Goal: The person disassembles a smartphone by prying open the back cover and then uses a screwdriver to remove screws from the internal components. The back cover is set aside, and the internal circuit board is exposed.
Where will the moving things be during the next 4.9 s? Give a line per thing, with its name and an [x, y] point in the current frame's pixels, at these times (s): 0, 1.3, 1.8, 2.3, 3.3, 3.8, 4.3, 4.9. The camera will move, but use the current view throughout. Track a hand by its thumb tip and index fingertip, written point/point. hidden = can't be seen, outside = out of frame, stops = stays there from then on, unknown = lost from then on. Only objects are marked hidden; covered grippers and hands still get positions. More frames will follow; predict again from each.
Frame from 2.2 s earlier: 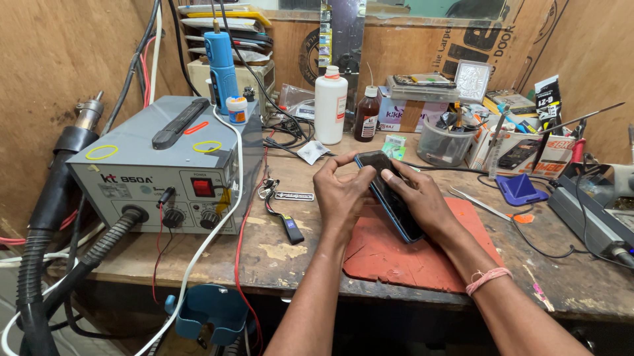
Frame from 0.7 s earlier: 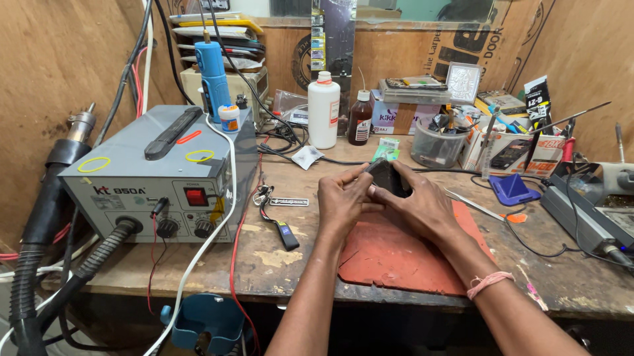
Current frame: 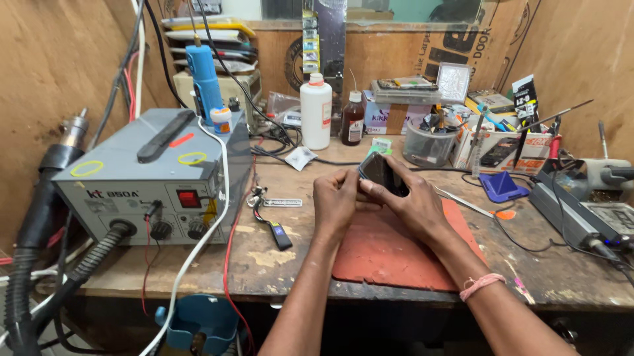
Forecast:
black smartphone body: [384, 180] [407, 209] stops
left hand: [355, 167]/[370, 181] [369, 178]/[381, 186] [370, 179]/[378, 183] [369, 178]/[376, 190] [364, 175]/[376, 204] [362, 174]/[373, 205] [355, 173]/[376, 201] [362, 173]/[379, 195]
right hand: [368, 190]/[388, 159] [378, 201]/[387, 166] [379, 204]/[390, 168] [378, 206]/[391, 166] [378, 207]/[389, 171] [377, 207]/[388, 169] [376, 206]/[384, 170] [375, 207]/[383, 172]

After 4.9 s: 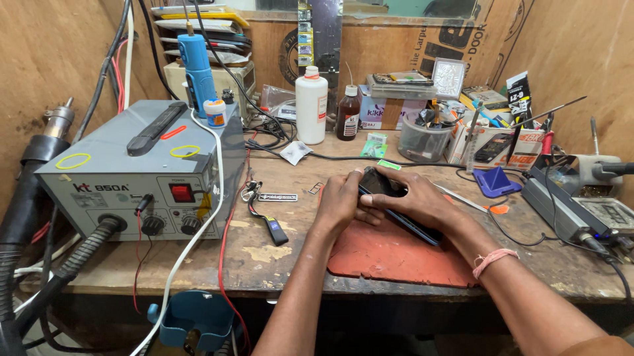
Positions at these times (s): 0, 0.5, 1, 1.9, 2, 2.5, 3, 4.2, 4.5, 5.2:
black smartphone body: [400, 205] [378, 173] [377, 178] [379, 188] [379, 188] [377, 190] [376, 192] [374, 197] [379, 183] [380, 180]
blue phone back cover: [396, 214] [365, 182] [364, 176] [363, 183] [363, 183] [360, 183] [359, 188] [359, 197] [365, 178] [365, 171]
left hand: [357, 168]/[374, 190] [356, 165]/[372, 176] [350, 171]/[374, 182] [358, 171]/[366, 174] [358, 171]/[365, 173] [360, 174]/[364, 172] [357, 172]/[361, 174] [348, 164]/[349, 180] [352, 163]/[369, 178] [361, 169]/[373, 179]
right hand: [370, 202]/[378, 167] [368, 192]/[370, 140] [367, 186]/[375, 151] [362, 193]/[373, 165] [361, 193]/[372, 167] [360, 197]/[374, 168] [360, 200]/[374, 172] [361, 210]/[369, 174] [364, 188]/[377, 160] [371, 185]/[379, 159]

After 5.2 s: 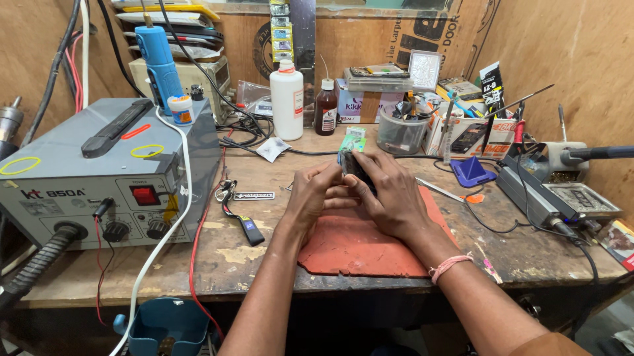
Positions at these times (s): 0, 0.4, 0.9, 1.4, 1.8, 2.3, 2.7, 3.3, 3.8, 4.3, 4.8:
black smartphone body: [359, 174] [350, 174] [352, 174] [352, 161] [365, 166] [375, 169] [373, 169] [383, 162] [373, 162] [373, 159] [373, 153]
blue phone back cover: [344, 166] [336, 165] [339, 168] [347, 172] [345, 179] [366, 169] [364, 168] [377, 160] [365, 158] [363, 155] [363, 149]
left hand: [340, 164]/[353, 173] [337, 171]/[345, 181] [338, 164]/[347, 169] [336, 165]/[330, 152] [352, 193]/[340, 154] [370, 201]/[365, 166] [370, 201]/[369, 169] [369, 193]/[376, 181] [360, 185]/[364, 173] [361, 190]/[361, 186] [363, 183]/[362, 180]
right hand: [350, 180]/[357, 153] [340, 187]/[353, 151] [344, 183]/[356, 156] [345, 176]/[367, 146] [362, 161]/[398, 147] [376, 159]/[379, 172] [372, 153]/[377, 177] [378, 157]/[399, 154] [363, 159]/[390, 146] [358, 166]/[390, 148] [357, 176]/[385, 143]

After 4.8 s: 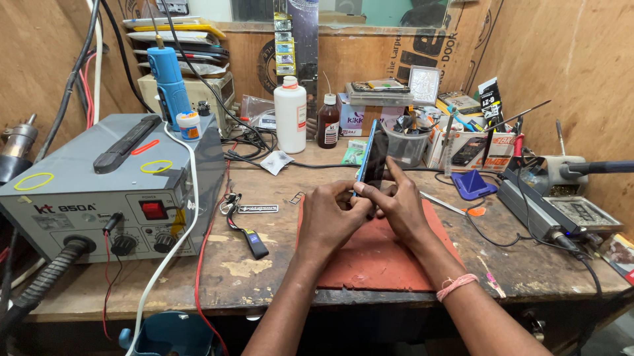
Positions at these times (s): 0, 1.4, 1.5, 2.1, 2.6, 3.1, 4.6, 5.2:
black smartphone body: [374, 166] [345, 189] [345, 190] [343, 193] [341, 194] [339, 196] [344, 197] [345, 197]
blue phone back cover: [365, 162] [340, 194] [341, 194] [336, 197] [334, 199] [334, 202] stops
left hand: [366, 196]/[364, 193] [336, 184]/[300, 164] [338, 185]/[301, 163] [342, 191]/[303, 162] [333, 193]/[299, 166] [329, 186]/[302, 162] [308, 175]/[302, 174] [307, 173]/[308, 170]
right hand: [359, 188]/[387, 156] [359, 207]/[360, 175] [359, 206]/[360, 177] [355, 210]/[357, 178] [350, 214]/[353, 178] [347, 217]/[348, 178] [354, 219]/[346, 181] [356, 214]/[347, 180]

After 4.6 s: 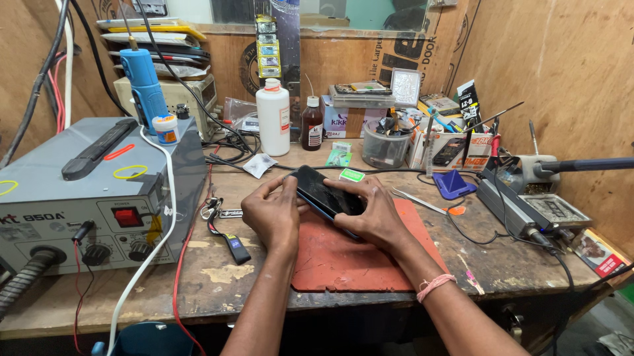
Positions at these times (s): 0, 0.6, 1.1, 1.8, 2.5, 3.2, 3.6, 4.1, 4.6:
black smartphone body: [329, 199] [330, 199] [329, 196] [367, 171] [358, 183] [355, 195] [332, 223] [328, 215] [330, 215]
blue phone back cover: [323, 208] [322, 208] [321, 208] [323, 201] [285, 181] [279, 174] [294, 177] [309, 167] [309, 167]
left hand: [292, 177]/[286, 176] [291, 176]/[293, 172] [287, 177]/[291, 176] [281, 175]/[283, 172] [255, 189]/[242, 182] [260, 188]/[250, 176] [279, 194]/[286, 181] [287, 192]/[295, 189] [297, 192]/[301, 190]
right hand: [339, 221]/[331, 183] [341, 215]/[331, 182] [339, 214]/[331, 179] [387, 178]/[358, 166] [375, 183]/[345, 182] [376, 184]/[368, 193] [341, 209]/[340, 202] [352, 204]/[342, 197] [352, 203]/[342, 196]

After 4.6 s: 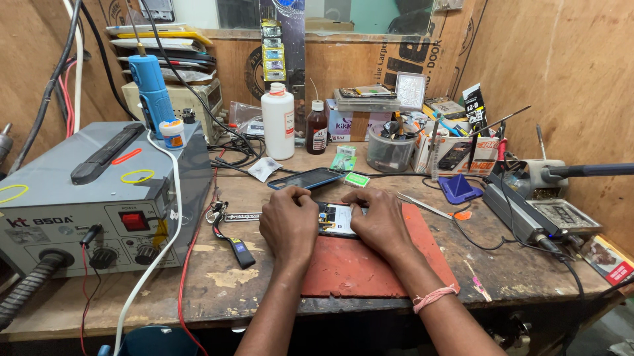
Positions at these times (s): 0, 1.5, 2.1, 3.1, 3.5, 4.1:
black smartphone body: [335, 220] [358, 219] stops
red-handled screwdriver: hidden hidden hidden hidden [481, 79] [401, 187]
left hand: [302, 196]/[306, 194] [376, 245]/[356, 205] [373, 244]/[356, 204] [376, 240]/[357, 203] [376, 241]/[357, 204] [376, 229]/[365, 208]
right hand: [357, 207]/[346, 200] [432, 131]/[416, 110] [428, 140]/[417, 131] [436, 127]/[438, 114] [514, 41]/[507, 42] [412, 162]/[408, 162]

